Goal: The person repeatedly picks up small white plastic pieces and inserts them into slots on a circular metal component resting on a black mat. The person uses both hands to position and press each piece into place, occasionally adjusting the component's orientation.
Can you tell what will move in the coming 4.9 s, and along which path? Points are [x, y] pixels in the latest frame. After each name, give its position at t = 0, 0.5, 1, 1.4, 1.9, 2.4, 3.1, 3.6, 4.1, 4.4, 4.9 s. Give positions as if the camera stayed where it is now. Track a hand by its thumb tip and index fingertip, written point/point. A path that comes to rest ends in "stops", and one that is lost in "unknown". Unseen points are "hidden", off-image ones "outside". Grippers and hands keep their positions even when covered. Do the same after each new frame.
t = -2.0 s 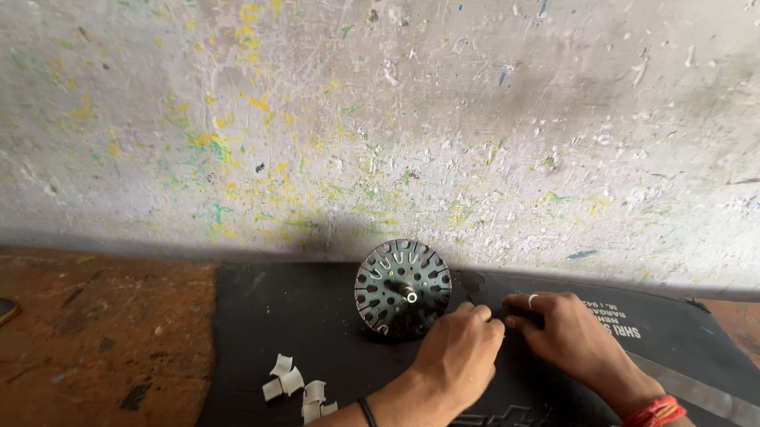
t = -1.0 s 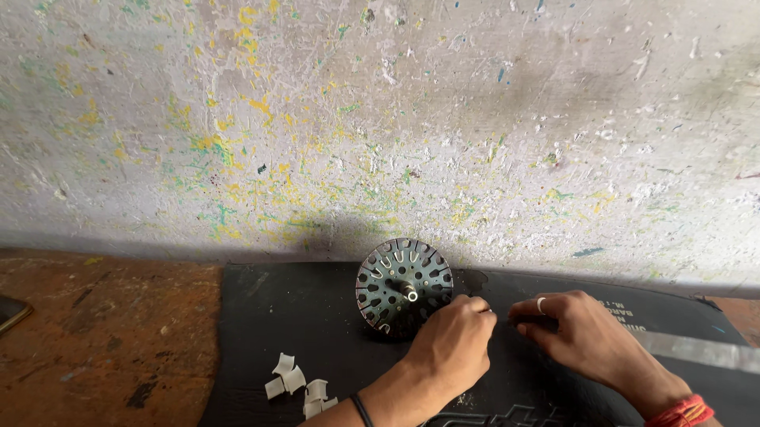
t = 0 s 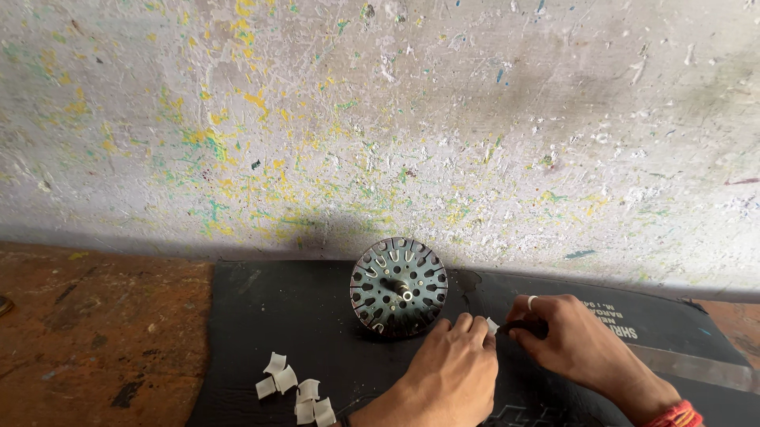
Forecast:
round slotted metal stator with shaft: [399, 287] [399, 287] [399, 287] [399, 287] [399, 287] [399, 287] [399, 287] [399, 287] [405, 299] [404, 290] [414, 293]
long steel ruler: [635, 355] [636, 359] [629, 370] [639, 380] [644, 374] [638, 327] [636, 338] [648, 360] stops
small white plastic piece: [492, 326] [495, 326] [493, 324] [492, 327] [485, 339] hidden hidden [481, 326] [487, 315] [450, 269] [450, 276]
left hand: [479, 377]/[479, 340] [487, 381]/[474, 361] [490, 382]/[476, 362] [488, 357]/[479, 340] [483, 337]/[482, 327] [476, 351]/[469, 340] [474, 358]/[469, 340] [382, 227]/[381, 208] [414, 251]/[413, 250] [407, 248]/[409, 248] [414, 260]/[403, 251]
right hand: [510, 333]/[508, 319] [505, 337]/[510, 325] [507, 330]/[517, 326] [510, 326]/[524, 322] [506, 328]/[517, 322] [498, 325]/[497, 312] [497, 330]/[494, 316] [481, 346]/[473, 318] [488, 305]/[494, 311] [458, 272]/[457, 268] [453, 292]/[453, 266]

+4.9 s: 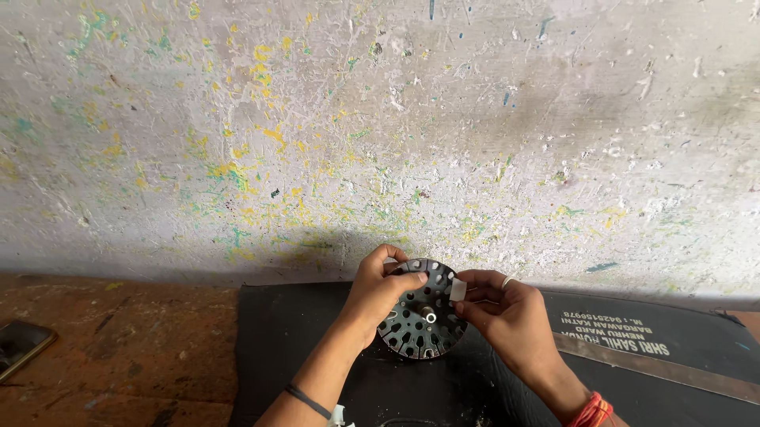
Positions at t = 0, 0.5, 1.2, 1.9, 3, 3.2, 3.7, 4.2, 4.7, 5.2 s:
small white plastic piece: [458, 291] [454, 289] [446, 291] [446, 292] [442, 289] [440, 290] [439, 296] [438, 294] [433, 288] [435, 281]
left hand: [422, 276]/[411, 267] [424, 276]/[419, 264] [419, 265]/[435, 277] [435, 279]/[453, 281] [436, 287]/[442, 280] [434, 288]/[441, 280] [431, 299]/[443, 282] [433, 295]/[443, 280] [433, 295]/[437, 272] [420, 285]/[427, 273]
right hand: [462, 306]/[461, 281] [459, 299]/[461, 288] [445, 303]/[451, 282] [452, 300]/[455, 293] [444, 304]/[454, 278] [445, 304]/[456, 276] [445, 302]/[454, 277] [444, 301]/[453, 273] [444, 291]/[449, 278] [440, 294]/[442, 265]

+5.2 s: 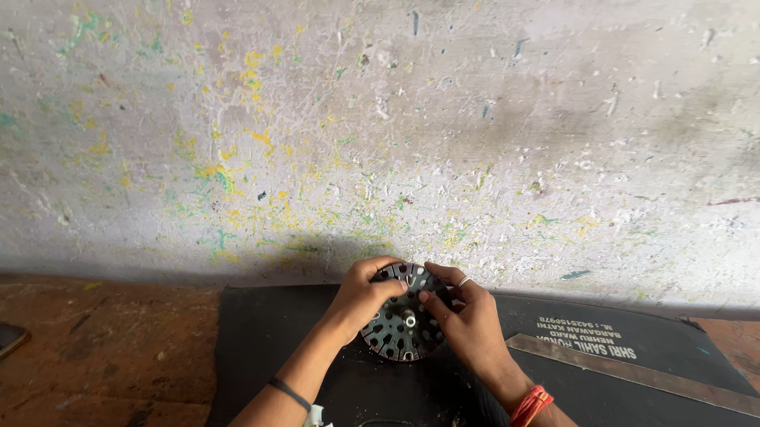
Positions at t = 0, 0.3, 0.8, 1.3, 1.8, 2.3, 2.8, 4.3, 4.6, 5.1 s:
small white plastic piece: hidden hidden hidden [487, 323] [486, 340] [485, 356] [487, 354] [493, 358] [491, 359] [490, 365]
left hand: [405, 286]/[412, 275] [411, 284]/[409, 272] [406, 272]/[406, 274] [404, 260]/[402, 268] [485, 371]/[485, 353] [483, 387]/[472, 362] [484, 372]/[474, 355] [482, 358]/[485, 359] [479, 360]/[485, 359] [479, 370]/[483, 369]
right hand: [424, 295]/[426, 267] [432, 296]/[436, 267] outside/[327, 426] [478, 325]/[478, 315] [488, 353]/[469, 326] [521, 334]/[528, 304] [513, 342]/[513, 325] [492, 354]/[506, 317] [486, 370]/[508, 325] [503, 356]/[502, 330]

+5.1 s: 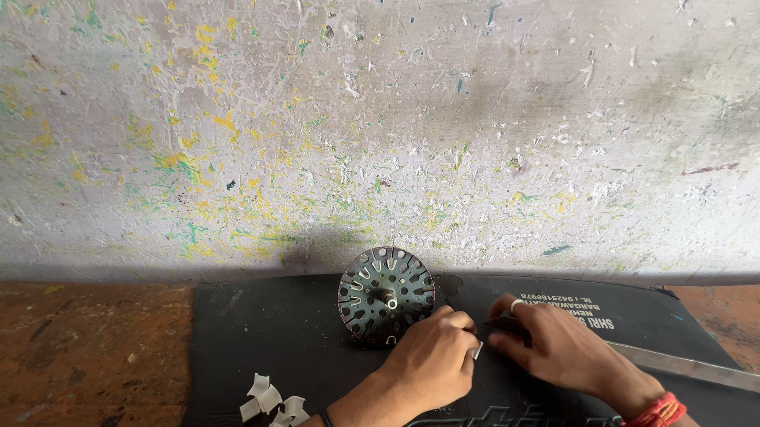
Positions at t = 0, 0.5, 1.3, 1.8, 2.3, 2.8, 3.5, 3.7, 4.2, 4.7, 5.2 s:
long steel ruler: [632, 355] [635, 364] [620, 358] [616, 369] [615, 374] [624, 364] [620, 362] [619, 363] [616, 359] [615, 354] [617, 348]
small white plastic piece: [477, 350] [479, 348] [474, 344] [476, 351] [474, 346] [475, 345] [476, 342] [476, 338] [469, 340] stops
left hand: [466, 355]/[470, 354] [469, 363]/[460, 362] [465, 351]/[473, 308] [463, 360]/[467, 298] [459, 362]/[460, 309] [472, 354]/[482, 318] [464, 392]/[456, 375] [467, 391]/[468, 350] [462, 392]/[455, 372] [460, 390]/[465, 349] [457, 399]/[467, 348]
right hand: [490, 340]/[488, 314] [494, 337]/[493, 330] [503, 350]/[496, 339] [501, 353]/[496, 343] [507, 364]/[485, 340] [496, 343]/[499, 333] [496, 349]/[490, 338] [499, 351]/[490, 337] [490, 350]/[483, 338] [494, 351]/[480, 338] [488, 348]/[479, 334]

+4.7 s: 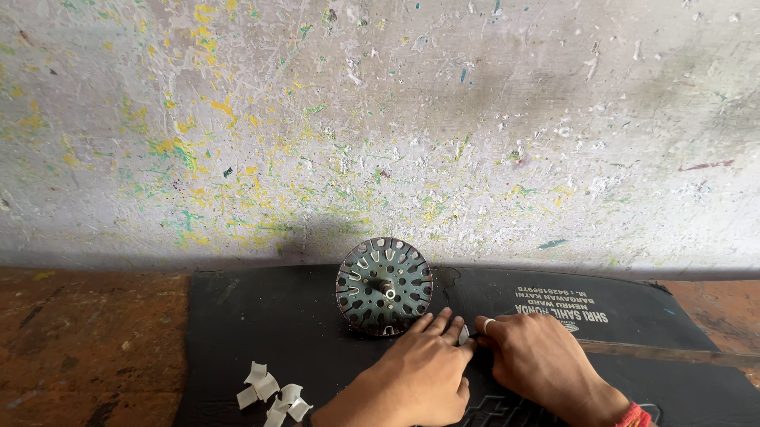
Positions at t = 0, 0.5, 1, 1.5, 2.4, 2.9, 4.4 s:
long steel ruler: [617, 349] [620, 343] [623, 332] [631, 359] [622, 336] [607, 309] [599, 275]
left hand: [459, 383]/[465, 342] [456, 392]/[466, 341] [460, 398]/[472, 342] [483, 353]/[472, 343] [472, 336]/[465, 336] [467, 349]/[461, 336] [468, 371]/[453, 303]
right hand: [494, 344]/[480, 332] [488, 342]/[479, 328] [479, 329]/[475, 319] [485, 317]/[480, 302] [489, 315]/[482, 306] [485, 328]/[477, 313] [503, 337]/[487, 327]

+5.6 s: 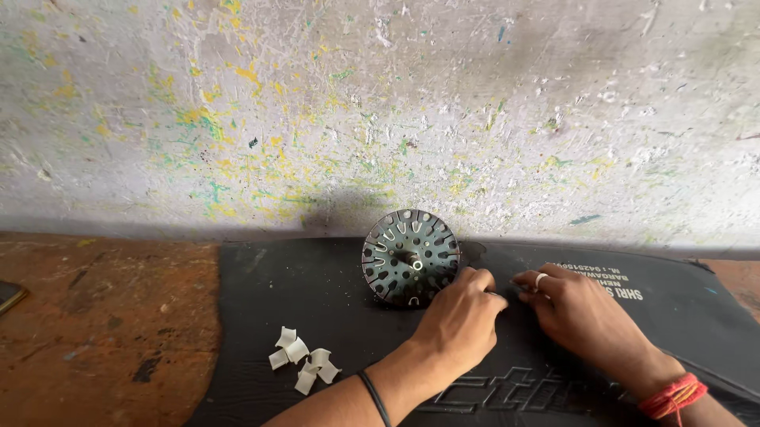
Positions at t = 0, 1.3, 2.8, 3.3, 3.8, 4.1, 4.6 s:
round slotted metal stator with shaft: [410, 257] [410, 257] [410, 257] [418, 265] [409, 264] [408, 270] [401, 271]
long steel ruler: hidden [653, 278] [661, 353] [652, 341] stops
small white plastic piece: hidden [495, 302] hidden [482, 268] [440, 241] stops
left hand: [485, 313]/[494, 313] [501, 350]/[497, 315] [498, 319]/[507, 310] [408, 218]/[415, 220] [406, 226]/[401, 228] [409, 237]/[397, 234] [407, 221]/[405, 235]
right hand: [523, 293]/[514, 277] [540, 309]/[508, 291] [521, 302]/[512, 285] [489, 268]/[503, 281] [442, 258]/[441, 227] [442, 252]/[439, 241] [437, 263]/[440, 235]

